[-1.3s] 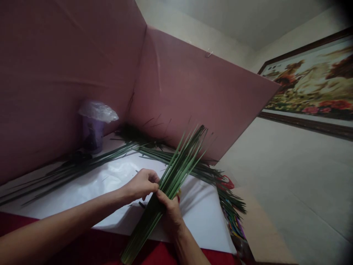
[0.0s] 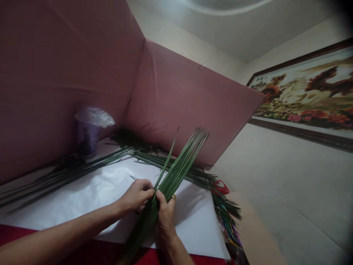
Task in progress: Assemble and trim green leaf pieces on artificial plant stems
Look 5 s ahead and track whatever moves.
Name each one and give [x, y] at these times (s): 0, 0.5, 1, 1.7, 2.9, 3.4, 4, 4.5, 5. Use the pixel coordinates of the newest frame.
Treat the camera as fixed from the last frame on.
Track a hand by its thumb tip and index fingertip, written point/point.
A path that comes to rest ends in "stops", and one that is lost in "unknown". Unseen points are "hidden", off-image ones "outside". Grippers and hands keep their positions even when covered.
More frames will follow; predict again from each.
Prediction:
bundle of long green leaves: [168, 185] [173, 185] [182, 186] [201, 194] [143, 162] stops
single long green leaf: [165, 166] [165, 169] [167, 175] [127, 79] [175, 166] [186, 174] [191, 209] [148, 211] [135, 220]
left hand: [156, 191]/[153, 194] [155, 190]/[153, 195] [161, 200]/[157, 203] [128, 156]/[129, 160] [145, 187]/[148, 192] [146, 184]/[151, 189] [146, 189]/[155, 180] [135, 161]/[138, 167] [129, 159]/[130, 158]
right hand: [159, 190]/[160, 191] [161, 190]/[162, 191] [170, 188]/[167, 189] [188, 189]/[188, 190] [165, 171]/[165, 174] [169, 177]/[170, 182] [164, 186]/[167, 187] [159, 196]/[157, 193] [165, 203]/[161, 188]

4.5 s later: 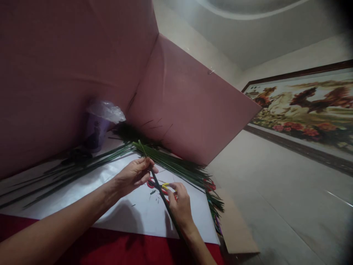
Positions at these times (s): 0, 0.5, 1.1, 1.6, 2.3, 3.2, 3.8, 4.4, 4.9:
single long green leaf: [167, 205] [151, 212] [151, 202] [146, 204] [145, 202] [146, 204] [153, 168] [154, 193] [155, 203]
large scissors with red and yellow handles: [163, 188] [164, 189] [168, 187] [161, 181] [168, 183] [181, 177] [226, 226] [232, 240] [233, 242]
left hand: [152, 159]/[154, 165] [142, 156]/[144, 155] [142, 156]/[142, 156] [150, 157]/[149, 159] [153, 165]/[150, 169] [158, 156]/[156, 160] [185, 167]/[180, 170] [184, 196]/[181, 201] [185, 206]/[182, 211]
right hand: [169, 191]/[167, 188] [171, 197]/[167, 184] [163, 199]/[165, 178] [153, 187]/[159, 176] [158, 185]/[161, 180] [171, 168]/[172, 170] [219, 241]/[211, 218] [220, 248]/[214, 236] [224, 254]/[217, 236]

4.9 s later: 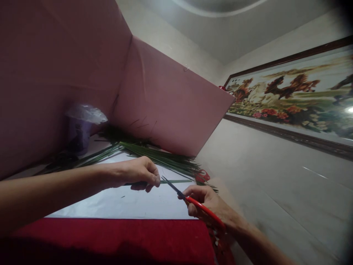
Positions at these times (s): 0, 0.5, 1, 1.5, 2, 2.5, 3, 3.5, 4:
single long green leaf: [132, 184] [131, 184] [130, 183] [129, 183] [123, 183] [99, 197] [98, 200] [110, 211] [185, 159]
large scissors with red and yellow handles: [193, 202] [193, 202] [190, 202] [192, 202] [191, 204] [158, 192] [157, 186] stops
left hand: [159, 184]/[156, 188] [159, 183]/[156, 187] [158, 182]/[154, 186] [158, 181]/[153, 186] [151, 182]/[146, 186] [151, 177]/[149, 180] [147, 178]/[147, 181] [135, 195]/[131, 197] [135, 176]/[130, 176]
right hand: [186, 211]/[185, 202] [186, 213]/[182, 202] [183, 212]/[182, 202] [184, 211]/[184, 200] [183, 209]/[184, 202] [163, 197]/[160, 192] [163, 176]/[159, 166] [175, 190]/[172, 194] [199, 189]/[198, 189]

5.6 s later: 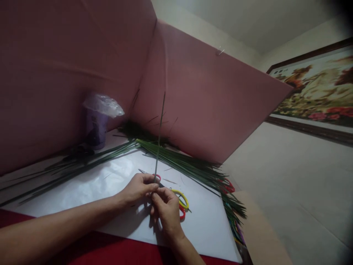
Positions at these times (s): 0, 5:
single long green leaf: [158, 155] [173, 174]

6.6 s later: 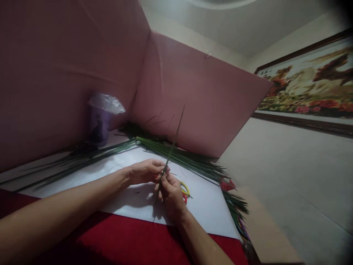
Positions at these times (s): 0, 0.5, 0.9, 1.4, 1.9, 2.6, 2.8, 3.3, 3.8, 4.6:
single long green leaf: [168, 158] [164, 154] [161, 156] [161, 159] [163, 159] [180, 167] [187, 166] [195, 168] [176, 153] [166, 149]
left hand: [166, 170]/[168, 174] [164, 164]/[161, 168] [161, 163]/[159, 169] [162, 167]/[160, 171] [162, 169]/[160, 172] [165, 180]/[162, 184] [163, 167]/[162, 179] [164, 173]/[162, 175] [156, 160]/[155, 163] [151, 157]/[150, 161]
right hand: [163, 174]/[157, 179] [158, 175]/[158, 182] [157, 177]/[157, 181] [158, 175]/[158, 181] [159, 176]/[159, 183] [169, 169]/[169, 173] [176, 167]/[176, 175] [184, 166]/[182, 174] [175, 169]/[172, 171] [170, 167]/[168, 166]

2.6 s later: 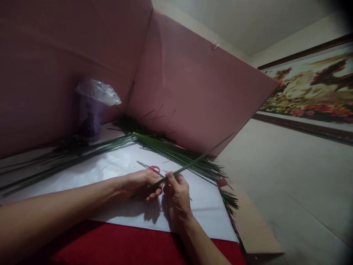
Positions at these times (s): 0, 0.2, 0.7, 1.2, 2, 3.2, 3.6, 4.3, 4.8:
single long green leaf: [182, 169] [189, 168] [197, 170] [177, 153] [167, 148] [188, 178] [188, 178] [186, 176] [182, 175]
left hand: [165, 184]/[162, 188] [163, 169]/[161, 182] [164, 175]/[162, 176] [156, 160]/[154, 164] [149, 157]/[148, 160] [163, 179]/[162, 181] [160, 178]/[158, 181] [158, 183]/[158, 181] [158, 183]/[157, 182]
right hand: [170, 171]/[169, 175] [178, 169]/[176, 177] [186, 167]/[183, 176] [175, 169]/[172, 172] [168, 166]/[167, 166] [167, 175]/[166, 176] [166, 176]/[166, 176] [164, 178]/[163, 179] [162, 182]/[159, 180]

